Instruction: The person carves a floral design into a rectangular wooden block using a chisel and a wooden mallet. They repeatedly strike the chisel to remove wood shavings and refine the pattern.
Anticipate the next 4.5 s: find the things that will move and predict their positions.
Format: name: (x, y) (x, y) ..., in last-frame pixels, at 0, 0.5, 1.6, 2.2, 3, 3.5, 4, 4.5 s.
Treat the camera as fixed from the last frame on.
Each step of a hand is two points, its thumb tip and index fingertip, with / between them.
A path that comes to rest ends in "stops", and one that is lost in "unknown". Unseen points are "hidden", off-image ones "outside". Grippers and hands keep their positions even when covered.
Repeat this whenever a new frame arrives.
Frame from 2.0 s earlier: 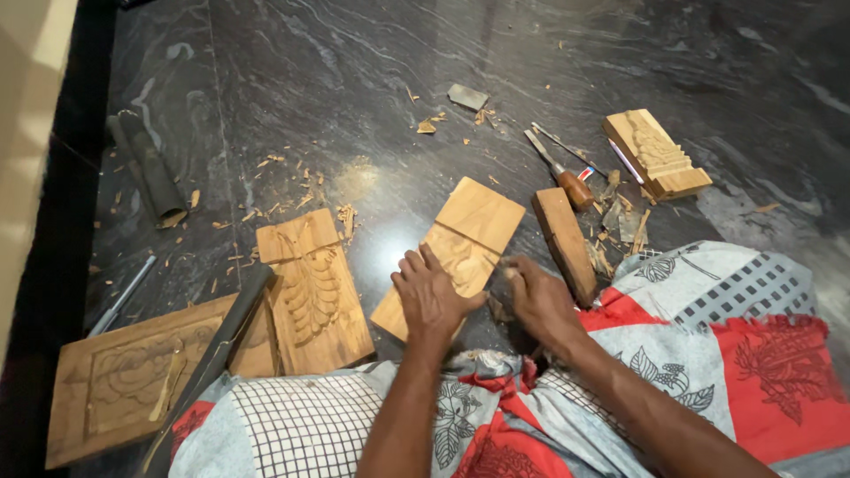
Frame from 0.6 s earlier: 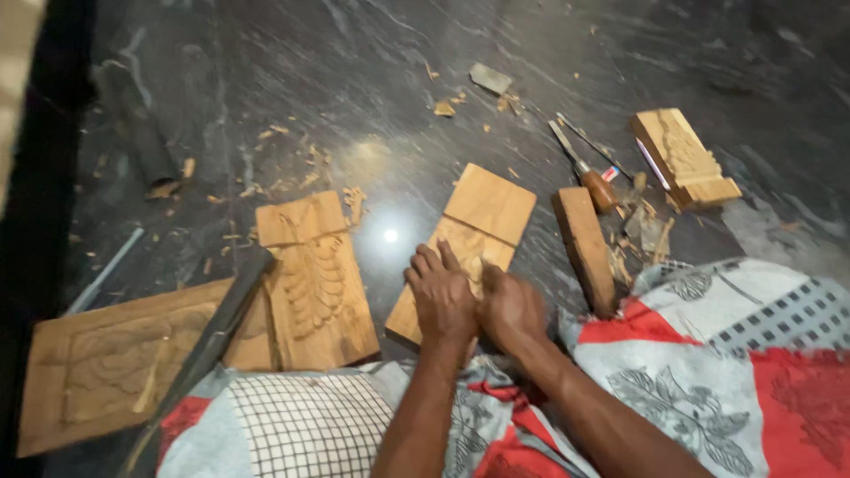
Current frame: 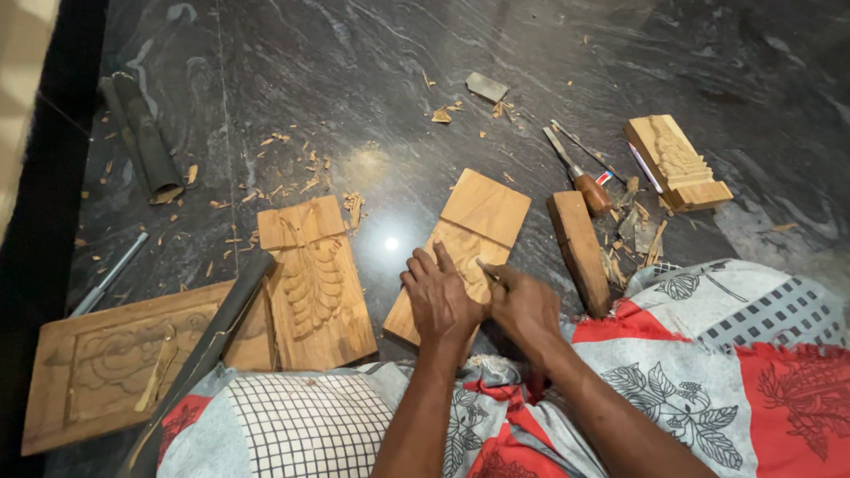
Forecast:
left hand: (495, 292)/(432, 242) (468, 294)/(432, 242) (493, 300)/(435, 244) (485, 293)/(435, 244) (497, 295)/(434, 241) (470, 282)/(433, 241) (470, 284)/(436, 245) (493, 296)/(437, 248)

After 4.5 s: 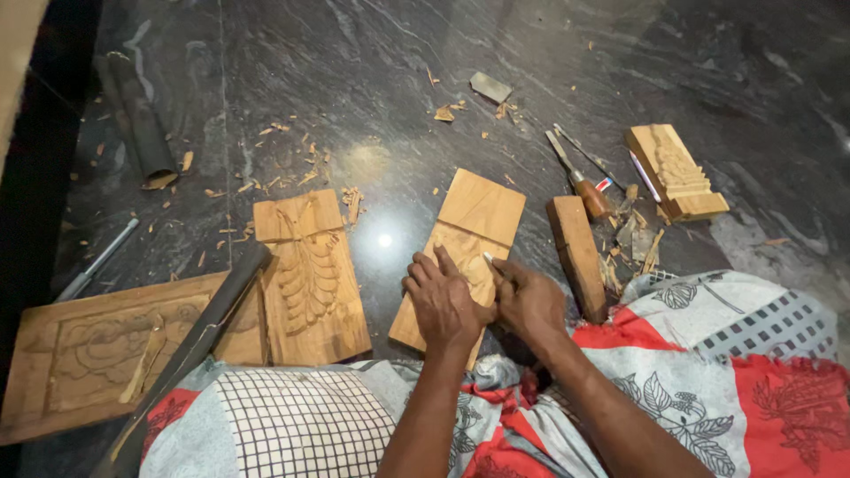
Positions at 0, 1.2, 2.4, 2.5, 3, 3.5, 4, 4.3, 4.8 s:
right hand: (499, 277)/(497, 263) (502, 284)/(497, 265) (513, 282)/(507, 260) (503, 284)/(501, 269) (489, 276)/(491, 273) (502, 296)/(491, 261) (497, 277)/(494, 267) (489, 270)/(492, 264) (507, 280)/(503, 259)

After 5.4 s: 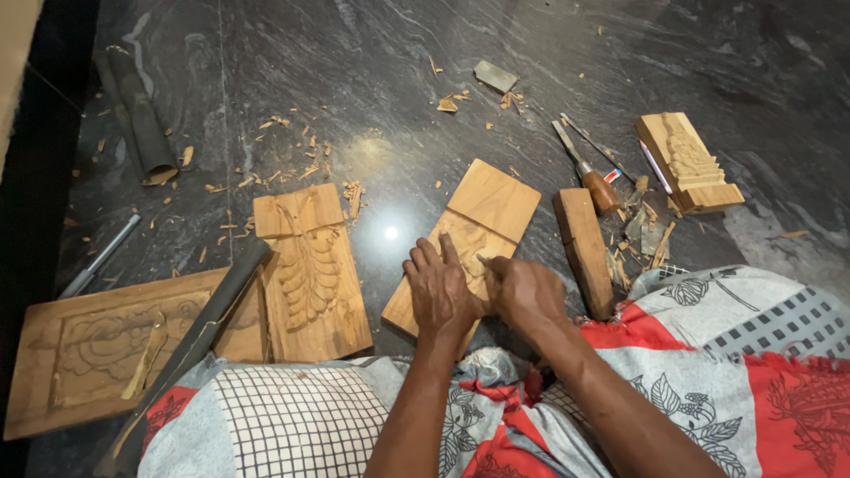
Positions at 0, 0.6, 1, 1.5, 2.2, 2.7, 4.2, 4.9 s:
right hand: (490, 274)/(487, 265) (509, 278)/(501, 255) (489, 276)/(490, 272) (495, 284)/(492, 276) (487, 273)/(491, 269) (506, 273)/(497, 264) (504, 281)/(495, 266) (485, 270)/(490, 268)

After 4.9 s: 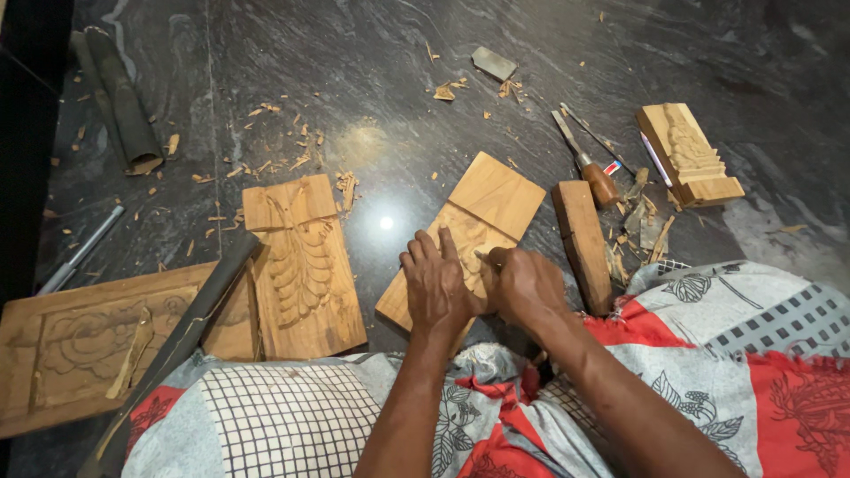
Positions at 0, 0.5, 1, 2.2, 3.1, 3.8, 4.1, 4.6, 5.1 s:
small folded piece of sandpaper: (481, 256) (488, 238) (486, 260) stops
left hand: (488, 293)/(437, 228) (489, 302)/(436, 228) (489, 308)/(445, 226) (490, 305)/(446, 229) (490, 311)/(447, 227) (489, 310)/(448, 228) (487, 303)/(448, 230) (488, 307)/(447, 230) (493, 299)/(448, 228)
right hand: (483, 265)/(488, 263) (507, 265)/(498, 249) (493, 269)/(497, 264) (498, 277)/(496, 266) (497, 275)/(495, 267) (503, 278)/(498, 267) (489, 272)/(495, 270) (505, 281)/(500, 268) (498, 269)/(498, 265)

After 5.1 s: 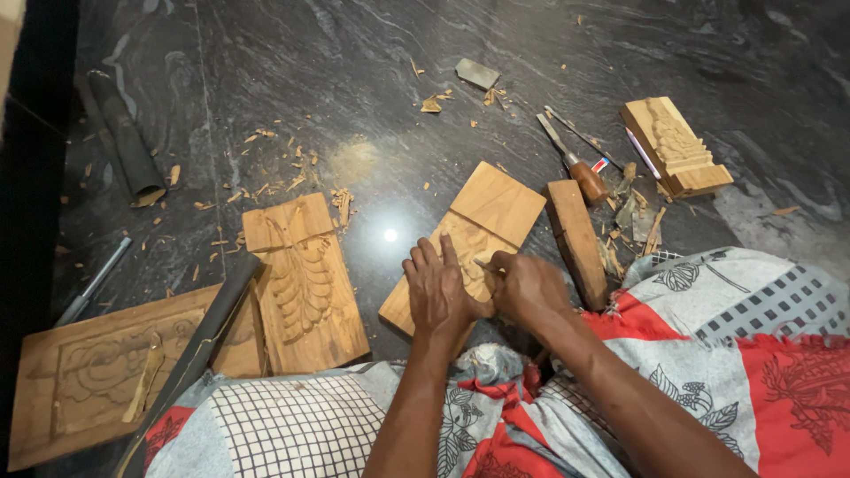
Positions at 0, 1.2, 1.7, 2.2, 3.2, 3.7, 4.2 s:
small folded piece of sandpaper: (483, 266) (484, 256) (486, 262) (486, 257) (486, 257) (486, 254) (485, 242)
left hand: (488, 302)/(439, 234) (487, 292)/(437, 233) (487, 290)/(435, 241) (477, 287)/(435, 242) (477, 280)/(434, 241) (481, 285)/(434, 247) (475, 283)/(434, 251)
right hand: (490, 272)/(491, 268) (490, 273)/(495, 269) (499, 275)/(496, 263) (490, 269)/(494, 265) (496, 270)/(499, 264) (492, 267)/(497, 262) (501, 261)/(497, 250)

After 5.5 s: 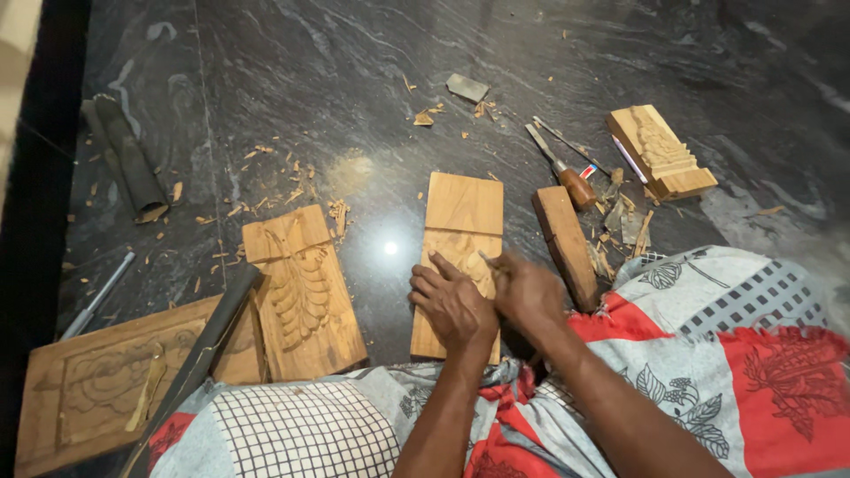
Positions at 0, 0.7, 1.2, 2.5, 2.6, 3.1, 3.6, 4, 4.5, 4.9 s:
wooden block with small floral carving and plain end: (460, 264) (453, 273) (451, 284) (441, 273) (439, 273) (439, 272) (441, 275) (445, 274) (440, 276) (449, 275)
small folded piece of sandpaper: (486, 258) (553, 259) hidden (448, 280) (445, 278) (455, 278) (442, 280) (460, 282) (448, 278) (459, 276)
left hand: (475, 284)/(427, 250) (434, 332)/(404, 260) (413, 331)/(382, 276) (455, 328)/(407, 242) (455, 324)/(407, 242) (450, 318)/(409, 242) (452, 313)/(414, 242) (450, 318)/(415, 242) stops
right hand: (496, 272)/(497, 262) (558, 274)/(554, 260) (512, 329)/(520, 315) (450, 283)/(449, 275) (447, 283)/(449, 276) (457, 289)/(456, 275) (459, 284)/(453, 279) (450, 278)/(454, 279) (449, 287)/(449, 280) (447, 289)/(451, 281)

